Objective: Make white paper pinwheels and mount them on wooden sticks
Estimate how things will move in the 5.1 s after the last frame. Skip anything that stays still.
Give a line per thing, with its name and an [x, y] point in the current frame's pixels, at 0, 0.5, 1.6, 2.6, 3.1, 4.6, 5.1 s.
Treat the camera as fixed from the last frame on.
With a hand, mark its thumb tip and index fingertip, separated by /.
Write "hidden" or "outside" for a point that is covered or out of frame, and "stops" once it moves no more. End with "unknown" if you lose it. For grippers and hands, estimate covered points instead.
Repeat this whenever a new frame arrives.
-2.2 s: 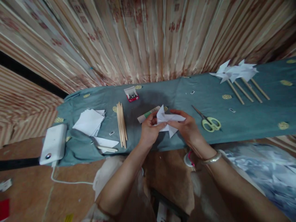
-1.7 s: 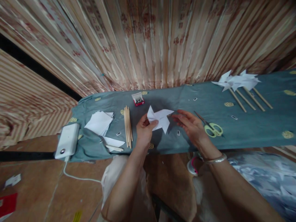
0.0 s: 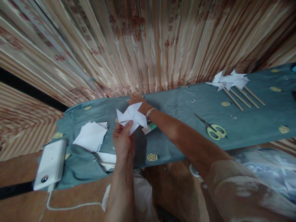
white paper pinwheel: [132, 118] [134, 118] [146, 119] [165, 121] [167, 123] [172, 125] [178, 128]
left hand: [135, 119]/[128, 117] [137, 119]/[131, 118] [149, 122]/[143, 117] [166, 124]/[160, 118] [168, 126]/[162, 120] [172, 128]/[166, 120] [182, 132]/[175, 124]

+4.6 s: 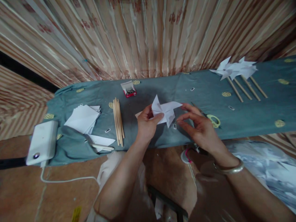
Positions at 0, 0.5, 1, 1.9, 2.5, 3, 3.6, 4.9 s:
white paper pinwheel: [164, 111] [170, 115] stops
left hand: [164, 115]/[159, 106] [174, 119]/[168, 110] [173, 119]/[168, 111] [173, 120]/[169, 110] [173, 119]/[168, 109] [173, 120]/[169, 110] stops

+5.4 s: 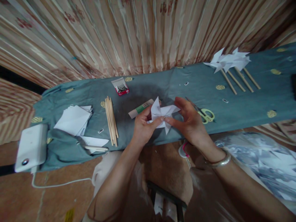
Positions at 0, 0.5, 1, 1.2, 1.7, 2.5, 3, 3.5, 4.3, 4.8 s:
white paper pinwheel: [162, 115] [165, 118] stops
left hand: [167, 118]/[162, 107] [167, 118]/[162, 110] [169, 119]/[164, 115] [168, 119]/[163, 117] [168, 119]/[164, 117] [168, 119]/[163, 118] [167, 119]/[163, 118] [167, 119]/[163, 118] [170, 120]/[164, 116] [169, 119]/[164, 116]
right hand: [164, 118]/[173, 100] [168, 117]/[167, 111] [166, 122]/[168, 118] [166, 121]/[167, 119] [166, 120]/[167, 119] stops

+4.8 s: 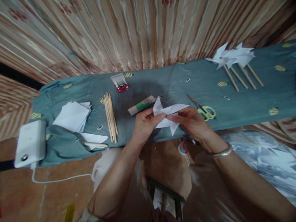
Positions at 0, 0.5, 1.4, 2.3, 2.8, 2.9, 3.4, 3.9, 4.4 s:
white paper pinwheel: [166, 115] [167, 116] [166, 117] [163, 117] [157, 117] [157, 117] [152, 117] [160, 114] [159, 114]
small metal thumbtack: [166, 115] [167, 116] [166, 118] [163, 118] [157, 117] [157, 117] [151, 118] [160, 114] [159, 113]
left hand: [169, 115]/[165, 113] [171, 118]/[165, 114] [171, 119]/[165, 115] [167, 117]/[160, 113] [160, 118]/[156, 113] [160, 118]/[155, 113] [150, 119]/[148, 112] [114, 114]/[111, 109] [108, 113]/[109, 109]
right hand: [166, 117]/[165, 115] [167, 117]/[165, 115] [165, 119]/[163, 116] [162, 119]/[159, 115] [157, 118]/[154, 114] [156, 119]/[153, 114] [152, 119]/[150, 116] [160, 114]/[158, 111] [160, 114]/[158, 110]

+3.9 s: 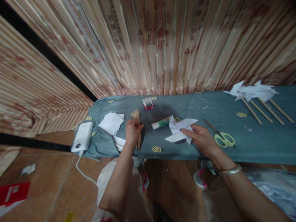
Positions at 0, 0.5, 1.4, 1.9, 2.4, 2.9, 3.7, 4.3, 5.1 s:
white paper pinwheel: [180, 130] [180, 130] [186, 143] [189, 143] [192, 142] [192, 144] stops
wooden stick: hidden [137, 127] [179, 141] [182, 147] [183, 150] stops
left hand: [140, 125]/[139, 121] [137, 124]/[137, 121] [187, 139]/[185, 140] [187, 145]/[185, 147] [186, 144]/[185, 148] [189, 145]/[185, 149] [188, 143]/[185, 151] [188, 145]/[184, 152] [189, 144]/[186, 152]
right hand: [181, 130]/[179, 128] [181, 130]/[179, 127] [193, 144]/[191, 144] [200, 145]/[194, 141] [204, 145]/[198, 141] [205, 144]/[199, 141] [204, 143]/[199, 142] [204, 143]/[200, 144] [200, 143]/[196, 145]

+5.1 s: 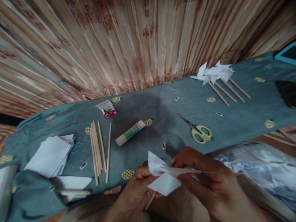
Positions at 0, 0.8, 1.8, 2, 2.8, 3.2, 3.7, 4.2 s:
white paper pinwheel: [167, 175] [161, 160] [155, 163] stops
small metal thumbtack: hidden [161, 159] hidden hidden hidden hidden hidden [153, 161]
wooden stick: [158, 187] [156, 210] [156, 209] [156, 208] [159, 205] [158, 207] [156, 208] [156, 210]
left hand: [163, 176]/[163, 179] [164, 187]/[163, 175] [160, 189]/[159, 178] [160, 190]/[161, 180] [161, 191]/[163, 184] [159, 192]/[162, 187] [158, 192]/[162, 189] [159, 191]/[163, 185]
right hand: [177, 172]/[173, 175] [159, 162]/[159, 161] [158, 161]/[160, 161] [159, 161]/[161, 161] [159, 161]/[161, 160] [158, 160]/[161, 160] [158, 160]/[158, 161] [152, 162]/[163, 158]

